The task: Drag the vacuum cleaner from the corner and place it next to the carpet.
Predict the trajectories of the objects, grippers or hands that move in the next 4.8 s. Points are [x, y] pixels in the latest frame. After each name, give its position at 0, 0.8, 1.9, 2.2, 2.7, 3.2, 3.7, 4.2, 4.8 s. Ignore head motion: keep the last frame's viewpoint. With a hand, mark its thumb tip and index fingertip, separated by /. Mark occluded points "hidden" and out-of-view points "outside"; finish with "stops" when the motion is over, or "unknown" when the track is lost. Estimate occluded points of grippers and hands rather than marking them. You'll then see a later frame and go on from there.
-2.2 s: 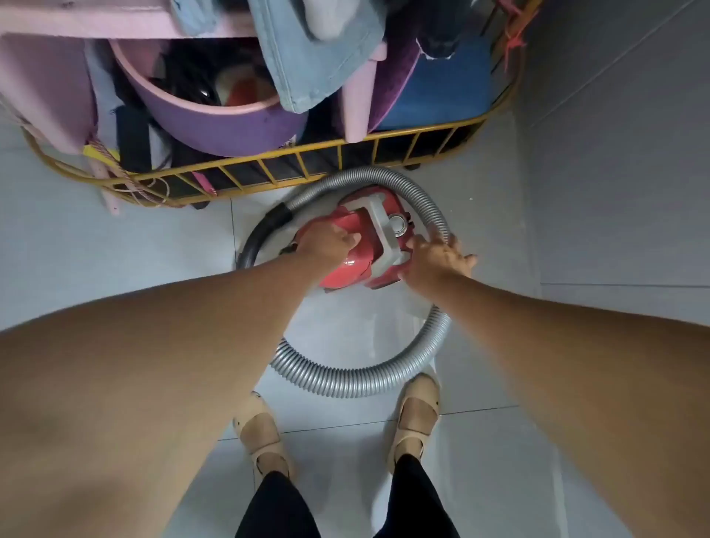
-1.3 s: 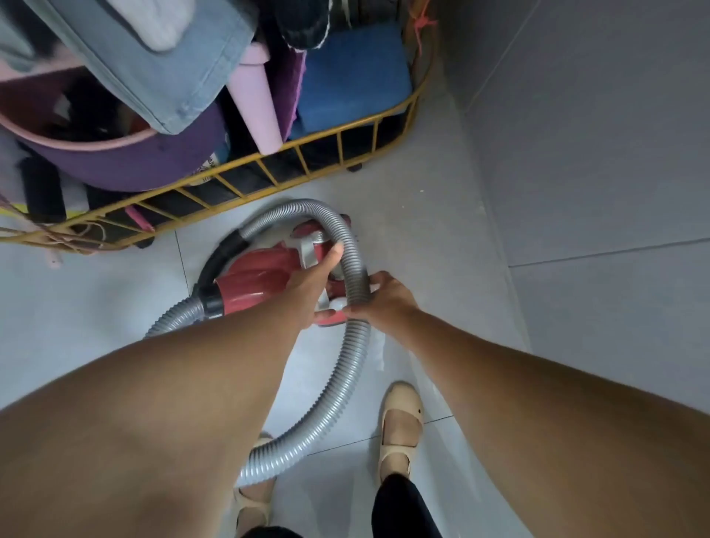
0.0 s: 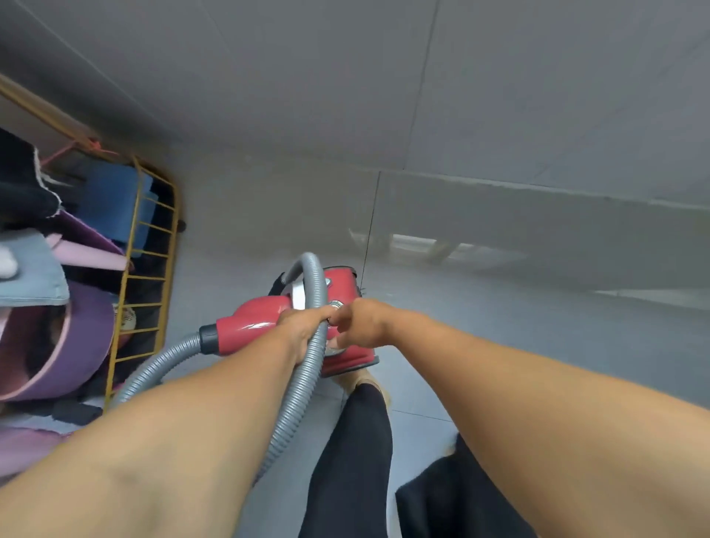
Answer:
red canister vacuum cleaner: [300, 322] [613, 361] outside outside outside outside outside outside outside
gray ribbed vacuum hose with black nozzle: [302, 383] outside outside outside outside outside outside outside outside
left hand: [342, 318]/[328, 320] outside outside outside outside outside outside outside outside
right hand: [329, 345]/[331, 324] outside outside outside outside outside outside outside outside

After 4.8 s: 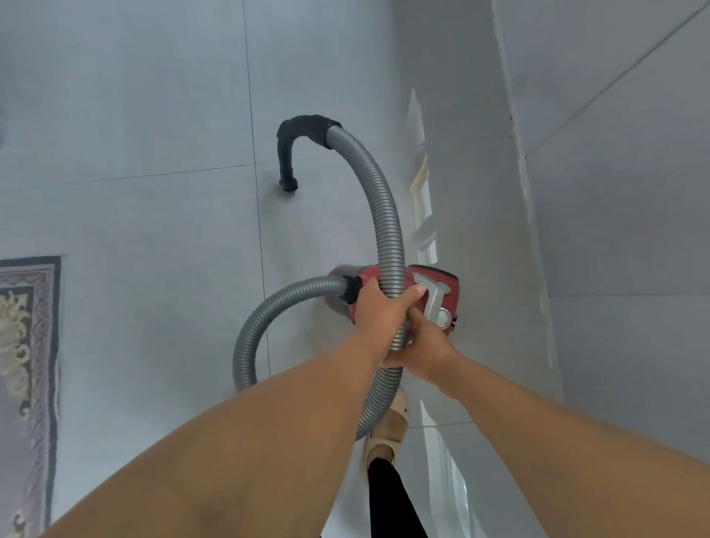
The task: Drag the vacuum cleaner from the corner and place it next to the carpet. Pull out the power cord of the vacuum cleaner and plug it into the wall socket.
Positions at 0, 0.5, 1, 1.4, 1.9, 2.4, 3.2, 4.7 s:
red canister vacuum cleaner: [410, 294] [410, 294] [410, 294] [410, 294] [410, 294] [410, 294] [410, 294] [245, 321]
gray ribbed vacuum hose with black nozzle: [394, 338] [207, 373] outside outside outside outside [73, 322] [77, 281]
left hand: [426, 286]/[405, 286] [184, 306]/[186, 317] outside outside outside outside [106, 338]/[114, 331] [142, 341]/[149, 323]
right hand: [373, 362]/[387, 303] [207, 414]/[213, 368] outside/[1, 463] outside outside outside [187, 361]/[198, 332] [205, 351]/[241, 316]

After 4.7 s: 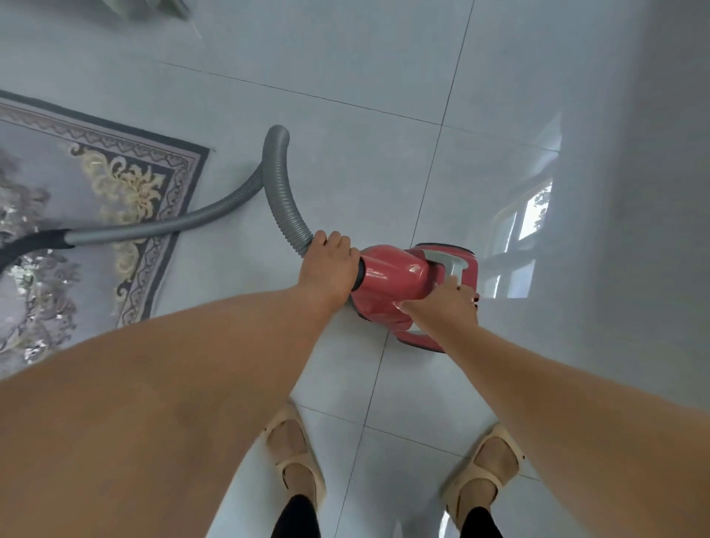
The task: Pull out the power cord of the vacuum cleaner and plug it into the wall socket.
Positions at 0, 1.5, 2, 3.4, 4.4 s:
red canister vacuum cleaner: [408, 288] [292, 284] stops
gray ribbed vacuum hose with black nozzle: [264, 175] [230, 193] stops
left hand: [334, 268]/[343, 250] [321, 269]/[307, 257] [310, 269]/[307, 254] [309, 279]/[307, 268] [311, 275]/[307, 265]
right hand: [403, 306]/[445, 282] [355, 325]/[358, 310] [370, 317]/[364, 306] [361, 305]/[374, 313] [385, 307]/[378, 308]

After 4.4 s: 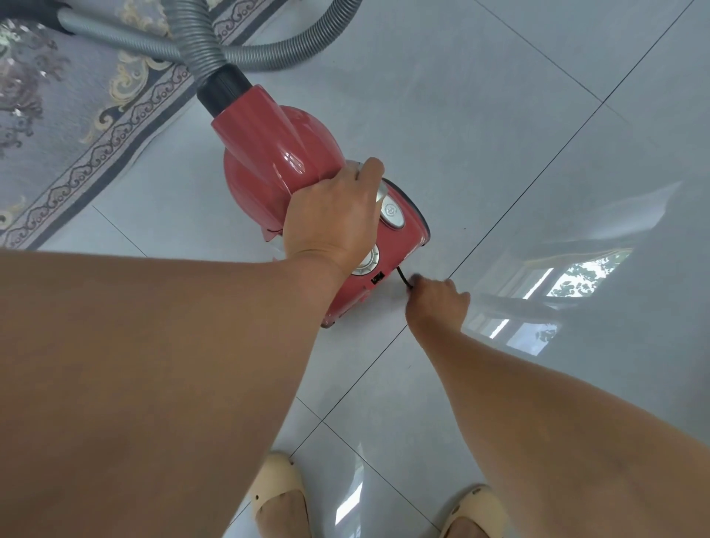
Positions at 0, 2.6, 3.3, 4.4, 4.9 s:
black power cord with plug: [406, 281] [451, 379] [631, 366] [421, 389] [399, 448]
right hand: [425, 293]/[413, 291] [419, 334]/[421, 340] [410, 277]/[406, 283] [395, 331]/[411, 334] [418, 295]/[412, 302]

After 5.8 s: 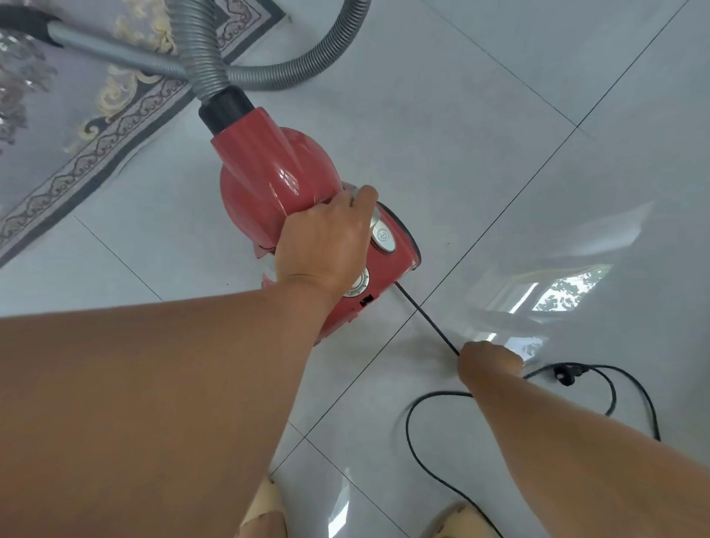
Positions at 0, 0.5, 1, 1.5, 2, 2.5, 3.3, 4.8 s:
black power cord with plug: [427, 397] [462, 402] [549, 397] [574, 386] [583, 386] [583, 386] [574, 405] hidden
left hand: [339, 233]/[352, 209] [340, 236]/[353, 211] [342, 234]/[354, 212] [351, 228]/[362, 184] [498, 423]/[486, 362] [559, 430]/[550, 416] [539, 385]/[532, 375] unknown
right hand: [480, 369]/[473, 358] [490, 383]/[481, 377] [429, 339]/[416, 341] [422, 364]/[426, 341] [583, 487]/[574, 463] [627, 445]/[633, 423] [611, 439]/[596, 427] unknown

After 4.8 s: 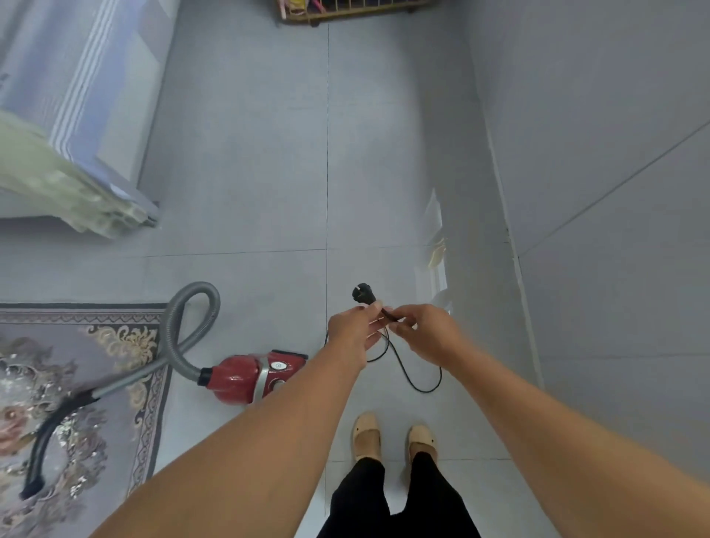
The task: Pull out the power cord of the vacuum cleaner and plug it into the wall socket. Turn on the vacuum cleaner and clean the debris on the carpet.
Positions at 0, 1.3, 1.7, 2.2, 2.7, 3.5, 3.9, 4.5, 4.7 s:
black power cord with plug: [383, 322] outside outside outside outside outside [387, 317] stops
left hand: [384, 307]/[377, 309] outside outside outside outside outside outside [487, 299]/[485, 311] [371, 392]/[378, 398]
right hand: [393, 319]/[383, 313] outside outside outside outside outside outside [541, 284]/[538, 295] [434, 343]/[435, 357]

